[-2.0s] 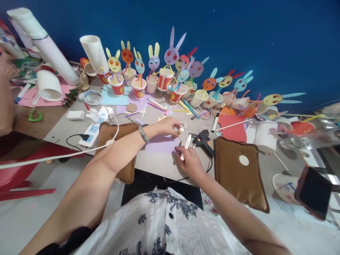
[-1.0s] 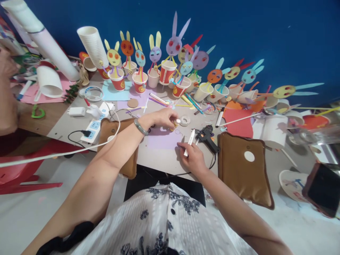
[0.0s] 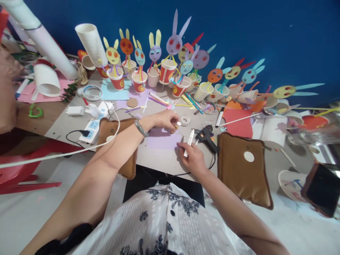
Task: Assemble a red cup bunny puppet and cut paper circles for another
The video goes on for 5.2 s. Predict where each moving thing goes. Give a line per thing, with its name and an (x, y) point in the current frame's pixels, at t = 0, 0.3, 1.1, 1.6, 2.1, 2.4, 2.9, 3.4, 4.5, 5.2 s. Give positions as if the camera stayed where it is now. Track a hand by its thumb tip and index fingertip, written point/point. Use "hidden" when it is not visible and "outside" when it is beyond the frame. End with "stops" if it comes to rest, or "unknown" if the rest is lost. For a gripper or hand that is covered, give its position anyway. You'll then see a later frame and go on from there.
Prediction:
white marker pen: (190, 142) (189, 141) (189, 141) (190, 141) (190, 141) (189, 142) (189, 142) (192, 141) (173, 143) (175, 146)
right hand: (180, 149)/(177, 145) (180, 149)/(177, 145) (180, 149)/(177, 145) (181, 148)/(177, 145) (180, 148)/(177, 145) (180, 148)/(177, 145) (181, 148)/(177, 145) (187, 149)/(181, 141) (176, 145)/(170, 142) (176, 145)/(173, 148)

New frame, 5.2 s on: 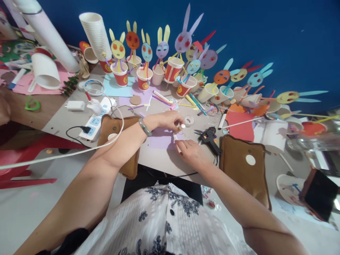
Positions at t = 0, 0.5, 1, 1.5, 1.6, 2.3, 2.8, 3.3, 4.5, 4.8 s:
white marker pen: (178, 147) (184, 148) (189, 146) (192, 140) (193, 139) (194, 134) (198, 129) (193, 116) (184, 111) (189, 112)
right hand: (179, 146)/(176, 149) (181, 146)/(178, 146) (184, 145)/(181, 142) (187, 140)/(185, 139) (187, 140)/(186, 139) (190, 135)/(190, 136) (192, 130)/(194, 130) (184, 116)/(189, 120) (177, 116)/(182, 119) (180, 117)/(185, 122)

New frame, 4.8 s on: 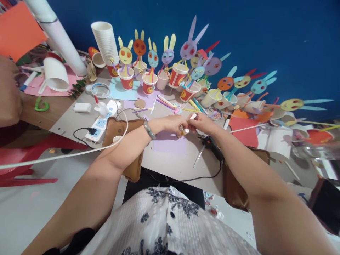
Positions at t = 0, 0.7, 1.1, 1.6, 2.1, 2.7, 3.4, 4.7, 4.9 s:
white marker pen: (193, 117) (200, 129) (211, 132) (220, 145) (225, 141) (214, 144) (221, 140) (210, 106) (212, 106)
yellow glue stick: (185, 132) (187, 132) (187, 132) (191, 127) (191, 120) (193, 123) (193, 115) (176, 106) (173, 106)
left hand: (179, 136)/(183, 135) (178, 137)/(183, 135) (178, 137)/(183, 135) (184, 133)/(183, 129) (186, 123)/(187, 119) (188, 124)/(191, 119) (187, 121)/(190, 118) (174, 111)/(176, 106) (172, 112)/(176, 107)
right hand: (183, 122)/(188, 127) (191, 127)/(196, 130) (209, 129)/(210, 133) (219, 141)/(217, 143) (212, 147)/(208, 143) (201, 151)/(199, 146) (208, 150)/(205, 140) (204, 117)/(202, 113) unknown

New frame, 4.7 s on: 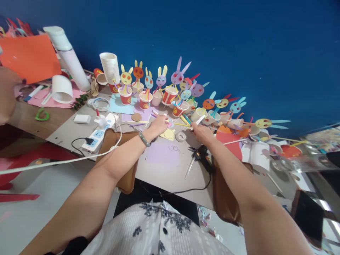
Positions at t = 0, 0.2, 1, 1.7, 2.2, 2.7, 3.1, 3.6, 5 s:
white marker pen: (198, 122) (199, 122) (204, 125) (180, 137) (182, 134) (191, 138) (187, 140) (181, 139) (207, 138)
yellow glue stick: (167, 121) (165, 121) (152, 120) stops
left hand: (167, 125)/(168, 121) (165, 126)/(168, 122) (182, 130)/(183, 125) (179, 119)/(180, 123) (183, 119)/(179, 123) (182, 122)/(181, 129) (178, 127)/(183, 130) (178, 127)/(184, 130) (163, 136)/(164, 134)

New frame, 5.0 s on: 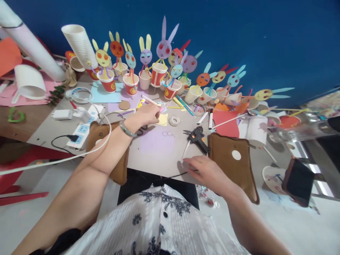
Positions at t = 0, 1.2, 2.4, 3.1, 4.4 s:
purple paper sheet: (158, 142) (158, 142) (170, 122) (168, 124) (167, 126)
black-handled scissors: (145, 125) (184, 134) (201, 148) (186, 146) (182, 142)
left hand: (155, 122)/(156, 121) (161, 97)/(158, 103) (168, 119)/(166, 117) (168, 124)/(160, 121) (166, 123)/(160, 121)
right hand: (190, 164)/(186, 162) (182, 137)/(186, 138) (191, 157)/(192, 152) (183, 155)/(185, 153) (177, 152)/(182, 153)

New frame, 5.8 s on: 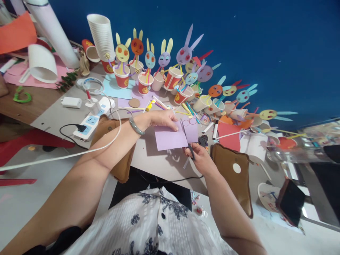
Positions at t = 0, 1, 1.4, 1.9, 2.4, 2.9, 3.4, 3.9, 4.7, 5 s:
purple paper sheet: (173, 135) (170, 135) (169, 134) (160, 137) (159, 138) (235, 128) (236, 133) stops
purple paper strip with drawn circles: hidden hidden (186, 128) (181, 109) (167, 83) (172, 92) (184, 118) (186, 129) (189, 129) (184, 111)
black-handled scissors: (189, 144) (184, 143) (183, 143) (174, 132) (164, 127) (249, 119) (208, 128) (200, 130) (204, 130) (209, 129)
left hand: (177, 132)/(176, 131) (182, 125)/(177, 124) (180, 120)/(177, 121) (174, 104)/(172, 106) (157, 84)/(156, 86) (164, 91)/(163, 92) (181, 113)/(179, 113) (189, 128)/(185, 127) (189, 130)/(185, 129) (185, 115)/(184, 114)
right hand: (183, 148)/(188, 152) (180, 146)/(184, 152) (180, 146)/(186, 151) (171, 139)/(177, 136) (167, 135)/(171, 132) (239, 125)/(250, 128) (199, 127)/(206, 128) (187, 134)/(197, 134) (192, 133)/(200, 134) (196, 135)/(205, 133)

